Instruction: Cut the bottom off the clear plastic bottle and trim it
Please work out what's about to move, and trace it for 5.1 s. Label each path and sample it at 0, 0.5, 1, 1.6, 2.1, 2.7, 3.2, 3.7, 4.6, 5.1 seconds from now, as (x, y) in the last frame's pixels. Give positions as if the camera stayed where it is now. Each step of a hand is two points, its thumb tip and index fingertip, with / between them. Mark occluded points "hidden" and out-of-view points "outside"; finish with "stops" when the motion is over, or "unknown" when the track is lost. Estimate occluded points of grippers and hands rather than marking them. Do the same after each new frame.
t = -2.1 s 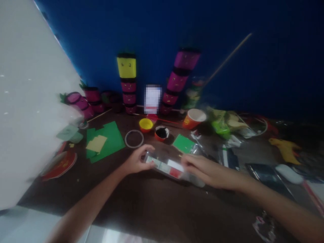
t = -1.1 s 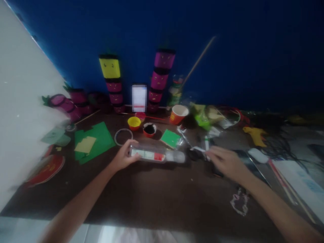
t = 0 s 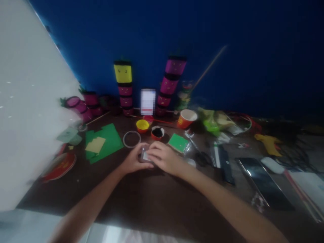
right hand: (150, 157)/(145, 157) (146, 152)/(144, 156) (146, 152)/(146, 157) (147, 151)/(144, 155) (147, 152)/(146, 152) (148, 149)/(148, 153) (148, 156)/(145, 155) (147, 155)/(146, 155) (144, 151)/(145, 154) (146, 154)/(146, 154)

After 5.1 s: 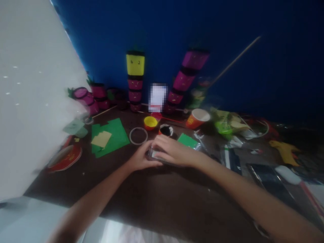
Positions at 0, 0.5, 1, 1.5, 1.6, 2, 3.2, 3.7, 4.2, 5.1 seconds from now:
clear plastic bottle: (172, 159) (172, 158) (172, 159) (172, 160) (172, 160) (174, 153) (172, 153) (173, 155) (170, 150) (163, 138)
white and red printed label: (156, 156) (159, 157) (161, 157) (165, 159) (165, 159) (160, 156) (297, 143) (274, 146) (256, 148) (261, 150)
left hand: (161, 165)/(159, 145) (161, 164)/(158, 146) (161, 166)/(159, 144) (162, 167)/(159, 148) (162, 167)/(160, 148) (160, 163)/(156, 147) stops
right hand: (155, 153)/(155, 153) (153, 152)/(154, 154) (156, 155)/(157, 154) (155, 155)/(159, 159) (157, 155)/(161, 160) (152, 153)/(162, 159) (294, 149)/(298, 160) unknown

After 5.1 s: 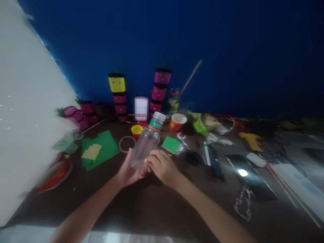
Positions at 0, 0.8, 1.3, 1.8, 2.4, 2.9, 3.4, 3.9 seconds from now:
clear plastic bottle: (147, 142) (145, 142) (157, 152) (159, 157) stops
black and yellow utility knife: (216, 164) (216, 164) (216, 164) (203, 167) (184, 171) (177, 172) (174, 171) (174, 170)
left hand: (131, 148)/(148, 162) (131, 147)/(146, 160) (145, 167)/(140, 152) (146, 169)/(141, 150) (148, 171)/(143, 153) (149, 172)/(144, 154) (147, 169)/(143, 154) (147, 169)/(143, 154)
right hand: (148, 160)/(147, 161) (170, 153)/(165, 154) unknown

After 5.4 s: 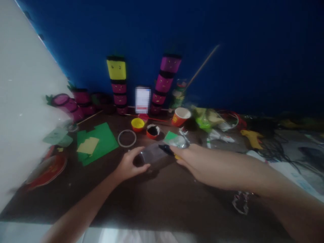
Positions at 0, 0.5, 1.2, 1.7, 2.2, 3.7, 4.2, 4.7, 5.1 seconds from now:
clear plastic bottle: (159, 152) (157, 151) (158, 152) (158, 151) (160, 150) (160, 151) (159, 151) (162, 145) (158, 140)
black and yellow utility knife: hidden hidden hidden hidden hidden hidden hidden (227, 155) (234, 154)
left hand: (147, 165)/(145, 148) (147, 163)/(144, 147) (147, 162)/(144, 146) (148, 162)/(144, 147) (148, 163)/(145, 147) (149, 164)/(146, 147) (148, 163)/(145, 147) (143, 156)/(141, 145) (137, 150)/(140, 146)

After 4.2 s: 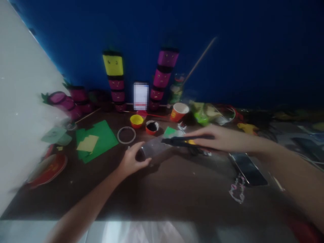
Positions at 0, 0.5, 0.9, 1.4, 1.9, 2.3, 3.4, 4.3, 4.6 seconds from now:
clear plastic bottle: (158, 146) (161, 140) (157, 135) (156, 135) (159, 135) (163, 140) (162, 145) stops
black and yellow utility knife: (185, 142) (216, 145) (227, 146) (223, 149) stops
black-handled scissors: (191, 148) (191, 148) (191, 148) (198, 142) (211, 147) (197, 146) (185, 170) (198, 158) (202, 152)
left hand: (149, 158)/(145, 143) (144, 152)/(141, 141) (138, 146)/(140, 142) (141, 149)/(138, 139) (144, 157)/(136, 139) (147, 158)/(141, 139) (150, 151)/(144, 143) stops

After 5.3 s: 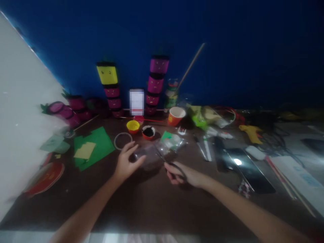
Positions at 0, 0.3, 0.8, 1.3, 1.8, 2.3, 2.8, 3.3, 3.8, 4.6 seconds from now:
black-handled scissors: (169, 165) (169, 170) (164, 167) (163, 167) (164, 167) (166, 171) (168, 170) (169, 170) (170, 172) (169, 175)
left hand: (144, 156)/(140, 145) (150, 173)/(148, 151) (148, 166)/(147, 148) (148, 166)/(151, 152) (149, 165)/(152, 153) (149, 167)/(153, 155) (149, 167)/(152, 154) (149, 167)/(153, 155) (149, 167)/(153, 157) (152, 167)/(147, 151)
right hand: (163, 162)/(171, 179) (164, 168)/(171, 185) (157, 164)/(166, 180) (155, 165)/(166, 180) (155, 169)/(169, 181) (154, 173)/(163, 178) (157, 171)/(163, 175) (159, 172)/(170, 180) (160, 175)/(164, 176) (161, 176)/(174, 187)

